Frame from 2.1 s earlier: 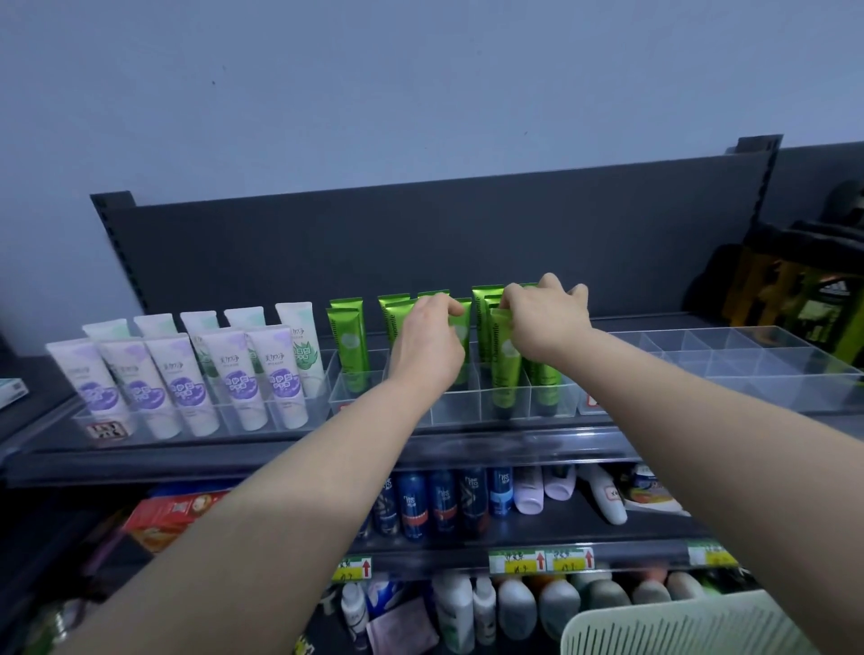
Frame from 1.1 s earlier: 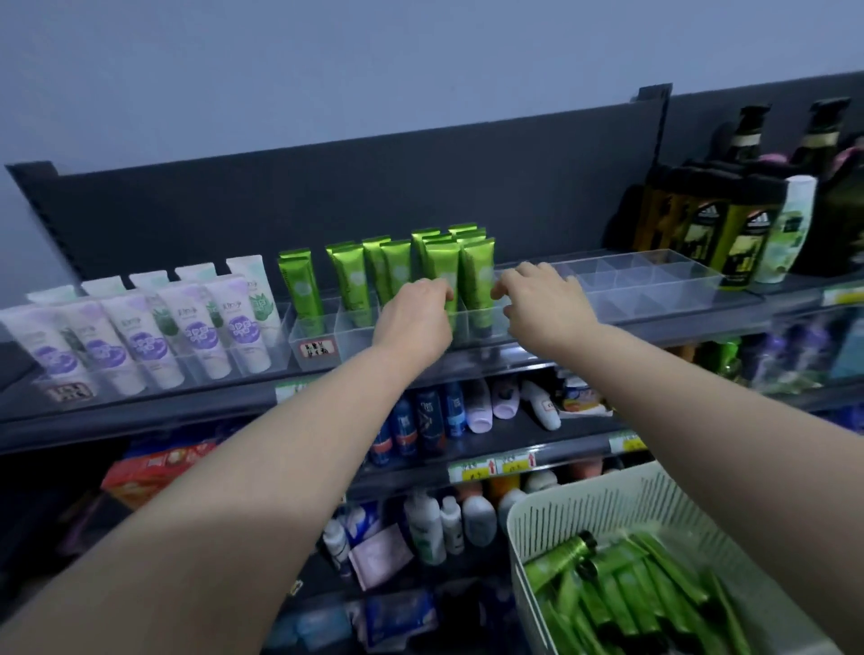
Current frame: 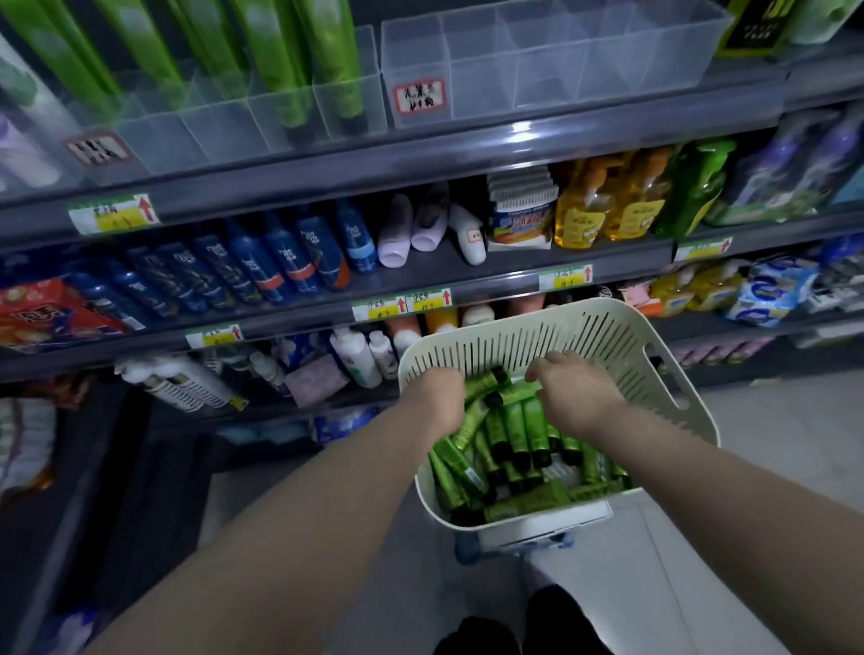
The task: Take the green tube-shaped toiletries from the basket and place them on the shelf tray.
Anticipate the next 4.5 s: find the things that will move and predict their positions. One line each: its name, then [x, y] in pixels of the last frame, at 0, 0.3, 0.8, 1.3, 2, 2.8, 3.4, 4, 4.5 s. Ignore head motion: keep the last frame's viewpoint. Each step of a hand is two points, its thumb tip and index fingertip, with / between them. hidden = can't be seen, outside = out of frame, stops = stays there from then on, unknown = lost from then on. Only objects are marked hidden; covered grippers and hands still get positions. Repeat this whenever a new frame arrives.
green tube with black cap: [468, 424] [468, 424] [475, 416] [482, 409] [490, 399] [255, 339] outside [165, 13] [137, 15]
green tube with black cap: [516, 393] [516, 393] [515, 393] [530, 411] [535, 388] [380, 318] [283, 104] [223, 18] outside
left hand: [448, 403]/[452, 400] [456, 421]/[460, 425] [478, 411]/[481, 406] [466, 402]/[461, 382] [488, 392]/[475, 388] [214, 293]/[198, 272] outside outside outside
right hand: [547, 390]/[531, 368] [551, 395]/[534, 377] [553, 385]/[536, 373] [562, 411]/[547, 394] [539, 368]/[527, 348] [371, 279]/[349, 237] [225, 6]/outside outside outside

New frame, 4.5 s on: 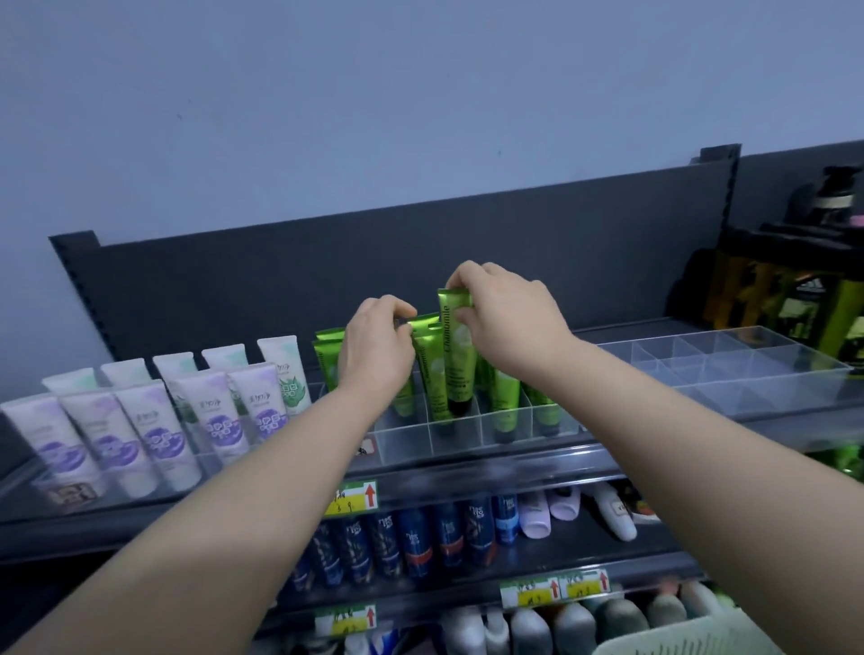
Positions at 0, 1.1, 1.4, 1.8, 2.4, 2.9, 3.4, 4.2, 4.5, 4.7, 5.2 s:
green tube with black cap: [458, 350] [445, 397] stops
green tube with black cap: hidden hidden hidden outside outside outside outside outside [504, 601] [444, 509] [385, 360]
green tube with black cap: hidden hidden hidden hidden outside outside outside outside [637, 623] [582, 530] [491, 408]
left hand: [401, 322]/[413, 311] [388, 391]/[385, 369] [501, 479]/[488, 456] outside/[685, 633] outside outside outside outside/[590, 638] [494, 554]/[492, 526] [427, 461]/[419, 435] [364, 326]/[364, 307]
right hand: [459, 304]/[451, 281] [479, 370]/[461, 346] [624, 508]/[609, 477] outside/[826, 654] outside outside outside outside [634, 580]/[604, 534] [580, 487]/[555, 448] [488, 364]/[471, 334]

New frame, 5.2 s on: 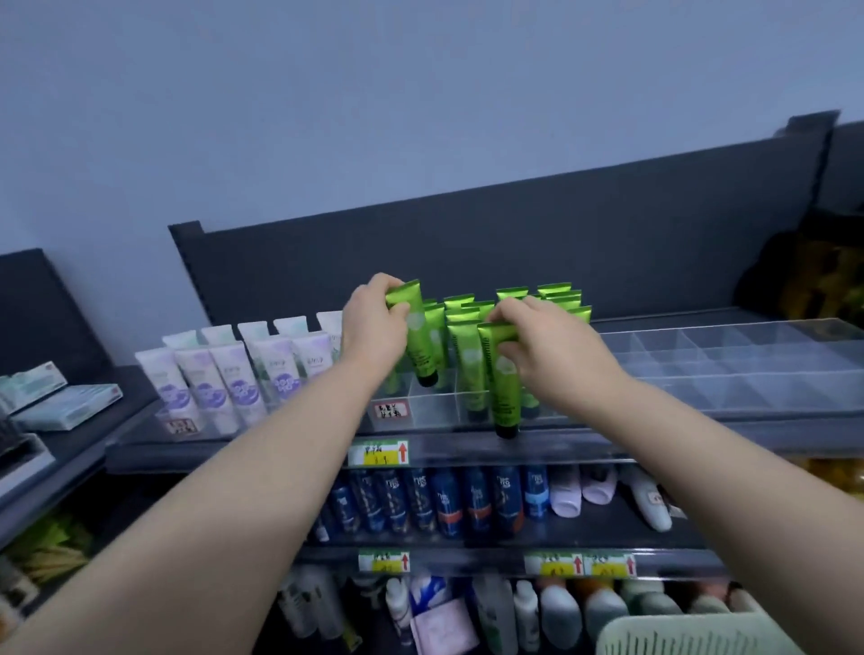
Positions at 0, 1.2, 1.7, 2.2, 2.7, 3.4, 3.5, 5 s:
green tube with black cap: [504, 380] [421, 353] [430, 369] [433, 376] stops
left hand: [398, 302]/[400, 286] [367, 339]/[378, 324] [371, 348]/[384, 331] [417, 381]/[431, 365] [593, 585]/[583, 561] outside outside outside/[669, 649]
right hand: [501, 339]/[488, 312] [427, 317]/[416, 295] [438, 336]/[427, 315] [471, 356]/[460, 331] [769, 607]/[739, 565] outside outside outside/[725, 648]

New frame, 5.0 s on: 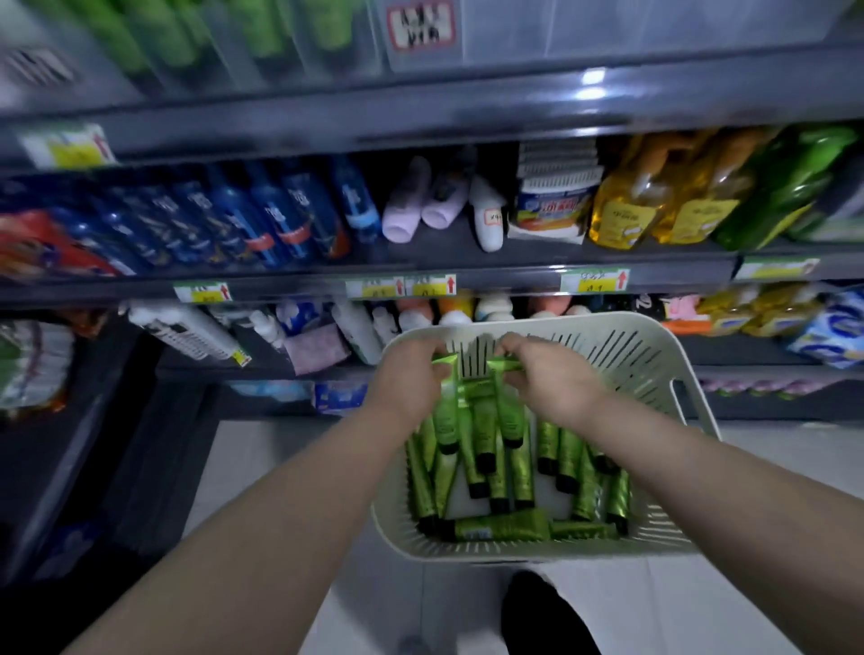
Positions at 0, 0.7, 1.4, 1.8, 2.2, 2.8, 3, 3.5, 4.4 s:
green tube with black cap: [445, 402] [133, 315] outside outside outside outside stops
green tube with black cap: [509, 401] [258, 331] outside outside outside outside outside outside outside
left hand: [446, 364]/[448, 350] [78, 199]/[98, 186] outside outside outside outside outside outside [196, 156]/[224, 136]
right hand: [504, 372]/[495, 347] [248, 232]/[228, 169] outside outside outside outside outside outside [311, 155]/[300, 111]

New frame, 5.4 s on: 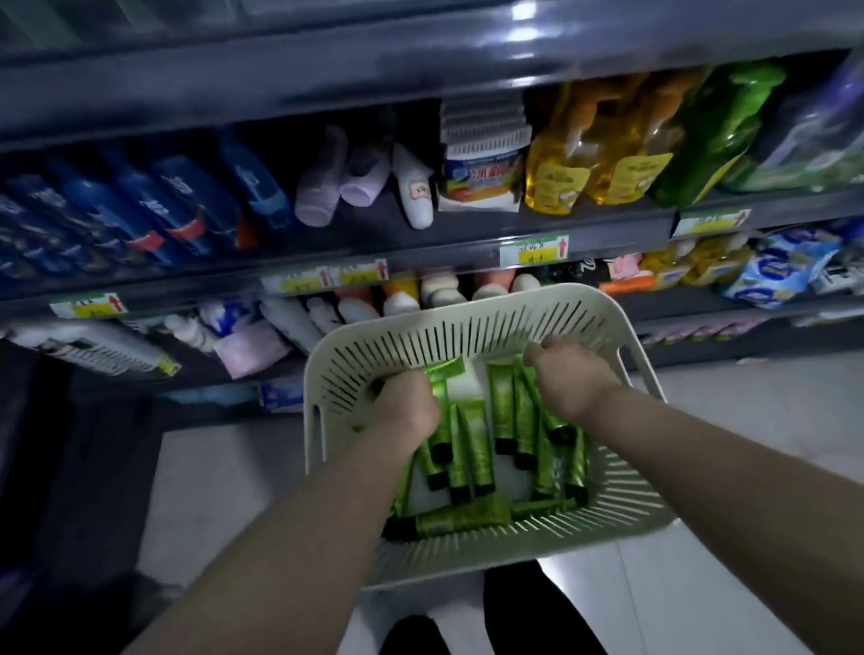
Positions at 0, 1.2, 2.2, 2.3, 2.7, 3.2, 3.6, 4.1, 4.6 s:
green tube with black cap: [440, 419] [437, 408] [515, 43] hidden hidden outside outside outside outside
green tube with black cap: [502, 402] [518, 423] [817, 127] hidden hidden hidden outside outside outside
left hand: [431, 395]/[428, 405] [447, 404]/[436, 400] outside unknown
right hand: [549, 372]/[534, 351] [498, 397]/[491, 371] outside unknown

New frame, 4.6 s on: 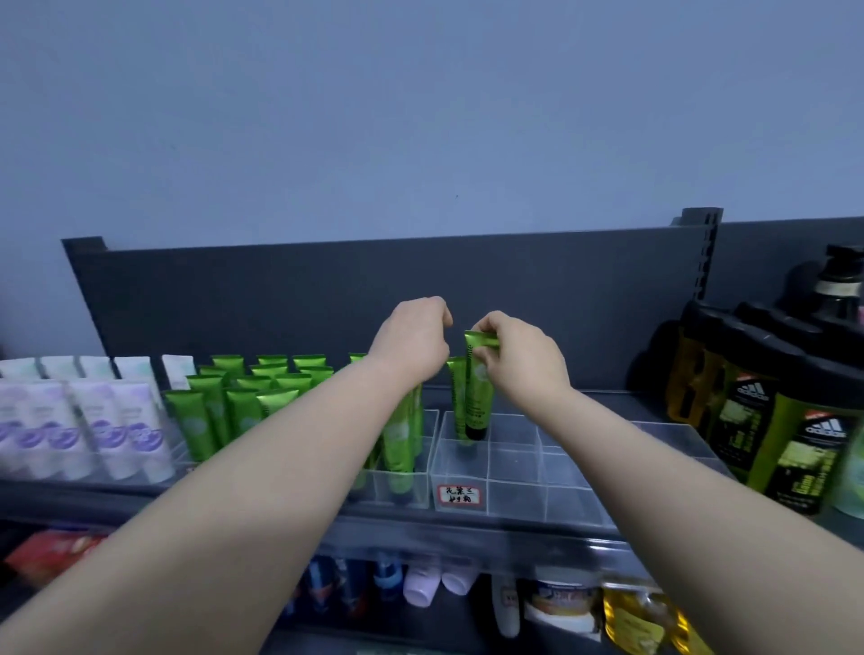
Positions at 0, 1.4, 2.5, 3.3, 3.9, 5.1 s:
green tube with black cap: [478, 385] [479, 437] stops
green tube with black cap: hidden outside outside outside outside [538, 379]
green tube with black cap: hidden outside outside outside outside [637, 425]
left hand: [427, 332]/[445, 315] [462, 580]/[455, 547] outside outside outside [521, 334]/[530, 324]
right hand: [481, 342]/[476, 334] [563, 606]/[562, 561] outside outside outside [622, 356]/[609, 343]

